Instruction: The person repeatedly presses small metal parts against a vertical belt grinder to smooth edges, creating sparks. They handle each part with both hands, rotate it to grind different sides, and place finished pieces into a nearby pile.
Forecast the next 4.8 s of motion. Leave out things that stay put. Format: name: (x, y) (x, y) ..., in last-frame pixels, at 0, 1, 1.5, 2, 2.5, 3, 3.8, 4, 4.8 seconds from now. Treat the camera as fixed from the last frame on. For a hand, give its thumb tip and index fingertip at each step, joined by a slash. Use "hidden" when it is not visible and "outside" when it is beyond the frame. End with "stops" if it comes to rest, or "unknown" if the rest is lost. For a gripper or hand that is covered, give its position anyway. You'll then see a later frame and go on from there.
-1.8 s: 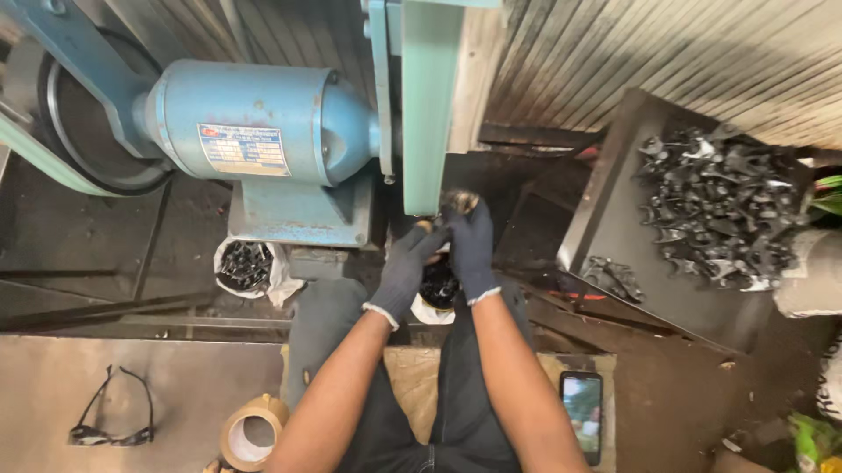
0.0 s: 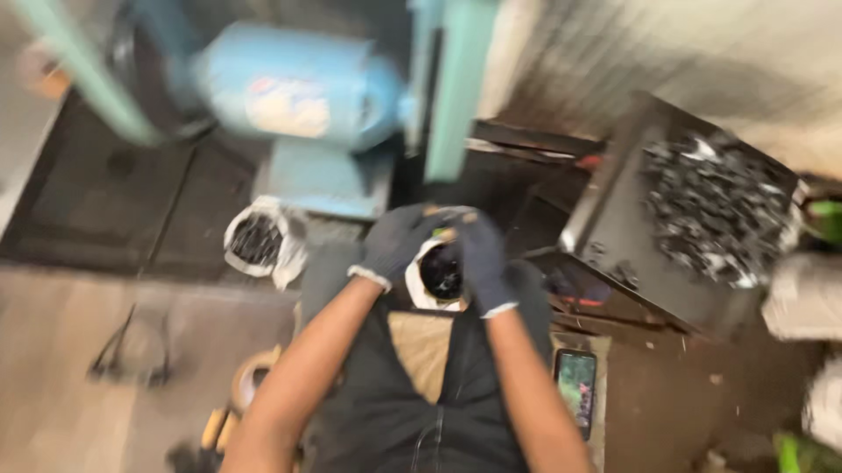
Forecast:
small forked metal part: (449, 217) (435, 210) (472, 214) (449, 212) (439, 210) (438, 218) (444, 223) (448, 221) (450, 209)
left hand: (440, 221)/(437, 214) (433, 211)/(428, 203) (459, 222)/(450, 219) (438, 214)/(435, 217) (431, 212)/(423, 228) (429, 220)/(421, 233) (436, 229)/(432, 223) (429, 223)/(425, 220) (441, 217)/(433, 224)
right hand: (457, 225)/(452, 218) (446, 218)/(439, 212) (478, 222)/(476, 213) (450, 223)/(448, 224) (443, 224)/(441, 226) (440, 227)/(442, 233) (452, 225)/(446, 225) (451, 227)/(446, 226) (461, 211)/(455, 214)

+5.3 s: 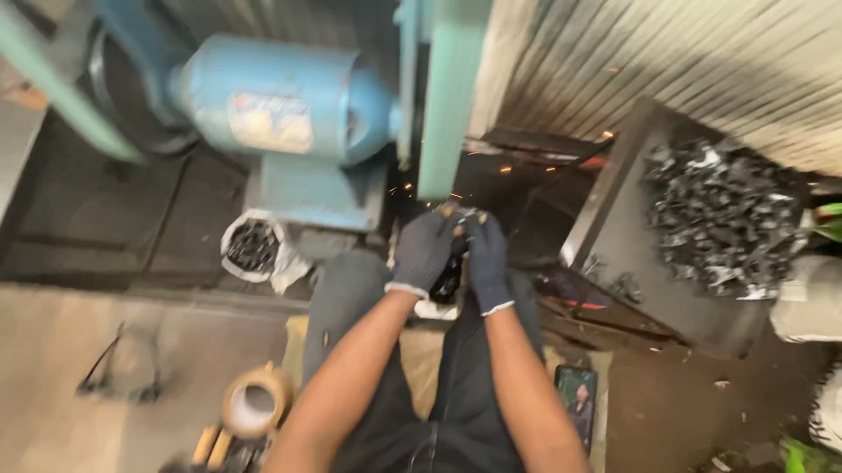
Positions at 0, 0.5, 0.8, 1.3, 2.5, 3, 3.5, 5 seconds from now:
small forked metal part: (459, 214) (443, 257) (436, 227) (435, 222) (431, 220) (450, 227) (452, 210) hidden
small forked metal part: (593, 267) (593, 267) (593, 267) (593, 267) (593, 267) (593, 267) (593, 267) (464, 241)
left hand: (458, 228)/(452, 218) (439, 255)/(441, 247) (424, 231)/(429, 237) (426, 225)/(430, 229) (420, 228)/(426, 228) (433, 236)/(432, 237) (446, 225)/(451, 219) (445, 253)/(445, 240)
right hand: (469, 220)/(467, 214) (437, 276)/(438, 240) (426, 246)/(420, 225) (429, 235)/(419, 219) (427, 225)/(419, 217) (446, 239)/(451, 224) (460, 194)/(462, 185) (472, 246)/(466, 243)

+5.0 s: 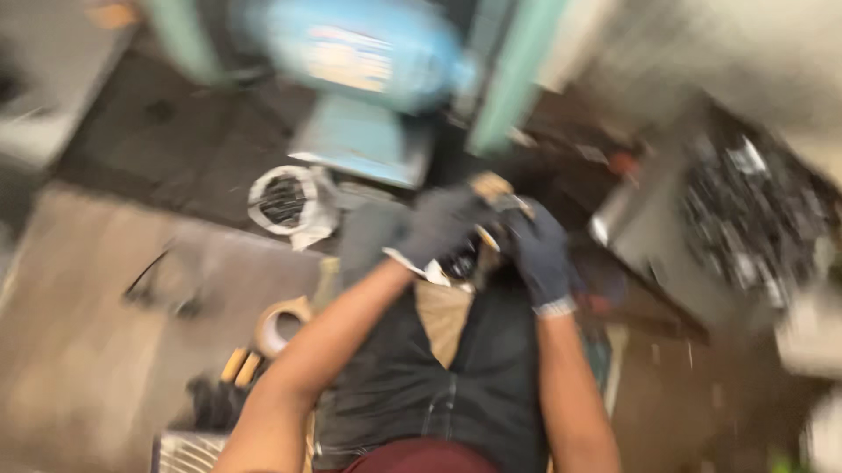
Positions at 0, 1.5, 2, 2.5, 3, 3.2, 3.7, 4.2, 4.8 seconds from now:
small forked metal part: (510, 206) (492, 180) (492, 202) (477, 179) (492, 180) (488, 191) (479, 194) (482, 176) (494, 182)
left hand: (487, 219)/(487, 208) (481, 190)/(478, 196) (482, 205)/(466, 206) (462, 188)/(462, 200) (482, 187)/(475, 198) (475, 202)/(468, 196) (461, 196)/(454, 199) (462, 184)/(455, 190) (487, 193)/(480, 201)
right hand: (512, 217)/(505, 215) (497, 195)/(490, 192) (487, 215)/(489, 211) (477, 195)/(472, 196) (490, 197)/(490, 193) (486, 203)/(481, 201) (475, 207)/(475, 210) (482, 191)/(477, 191) (509, 193)/(503, 192)

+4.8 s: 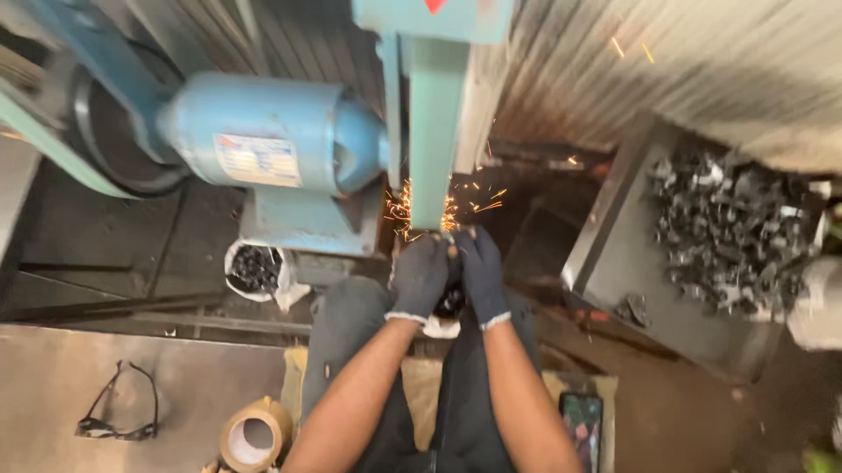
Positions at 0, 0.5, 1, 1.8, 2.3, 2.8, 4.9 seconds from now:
small forked metal part: (446, 236) (439, 245) (432, 255) (434, 239) (438, 266) (436, 235) hidden
left hand: (446, 242)/(442, 249) (450, 248)/(443, 245) (437, 271)/(443, 248) (423, 244)/(422, 250) (429, 261)/(431, 272) (430, 246)/(435, 243) unknown
right hand: (468, 239)/(463, 237) (347, 282)/(344, 245) (432, 266)/(423, 260) (426, 256)/(422, 237) (431, 282)/(426, 253) (432, 251)/(426, 238) unknown

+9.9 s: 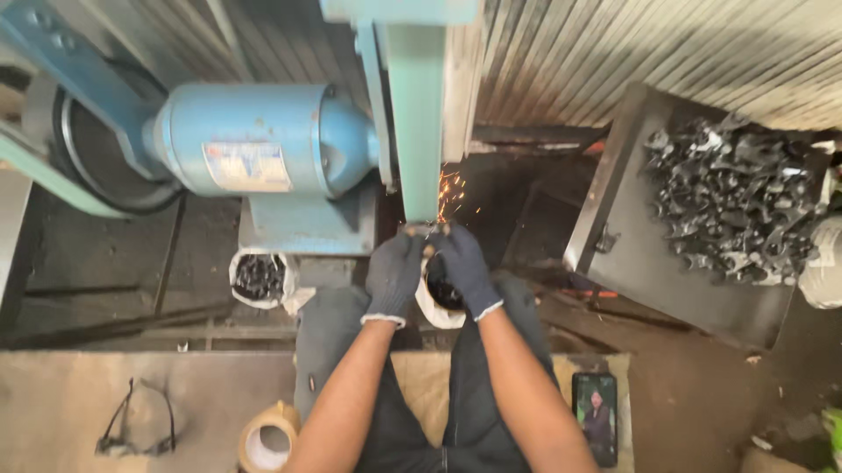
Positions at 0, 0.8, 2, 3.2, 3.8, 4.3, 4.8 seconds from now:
small forked metal part: (428, 231) (457, 235) (436, 243) (430, 230) (441, 238) (455, 238) hidden
small forked metal part: (605, 242) (605, 242) (605, 242) (605, 242) (605, 242) (605, 242) (604, 222)
left hand: (419, 237)/(414, 242) (446, 243)/(438, 244) (422, 249)/(423, 254) (421, 239)/(428, 241) (434, 244)/(432, 251) (436, 259)/(440, 252) (475, 285)/(468, 279)
right hand: (437, 236)/(434, 237) (456, 251)/(460, 232) (428, 259)/(418, 234) (426, 234)/(418, 227) (450, 236)/(457, 217) (494, 226)/(494, 213) (586, 220)/(608, 215)

